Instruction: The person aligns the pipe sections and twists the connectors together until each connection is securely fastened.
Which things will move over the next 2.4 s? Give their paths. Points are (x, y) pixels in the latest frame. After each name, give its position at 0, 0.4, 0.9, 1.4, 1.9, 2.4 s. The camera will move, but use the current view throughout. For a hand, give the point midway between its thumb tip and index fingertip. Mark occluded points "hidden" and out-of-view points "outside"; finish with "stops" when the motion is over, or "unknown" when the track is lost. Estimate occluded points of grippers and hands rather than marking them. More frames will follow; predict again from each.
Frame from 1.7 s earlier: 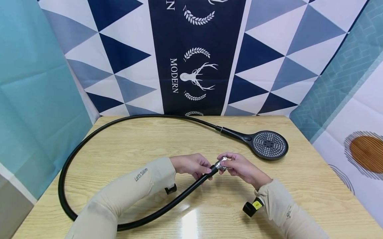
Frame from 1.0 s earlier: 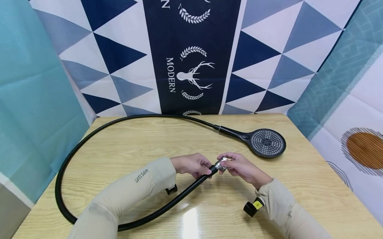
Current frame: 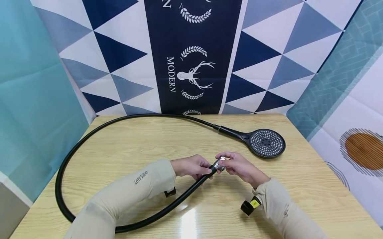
right hand: (223, 161) (224, 163) (222, 164) (221, 160) (220, 153) unknown

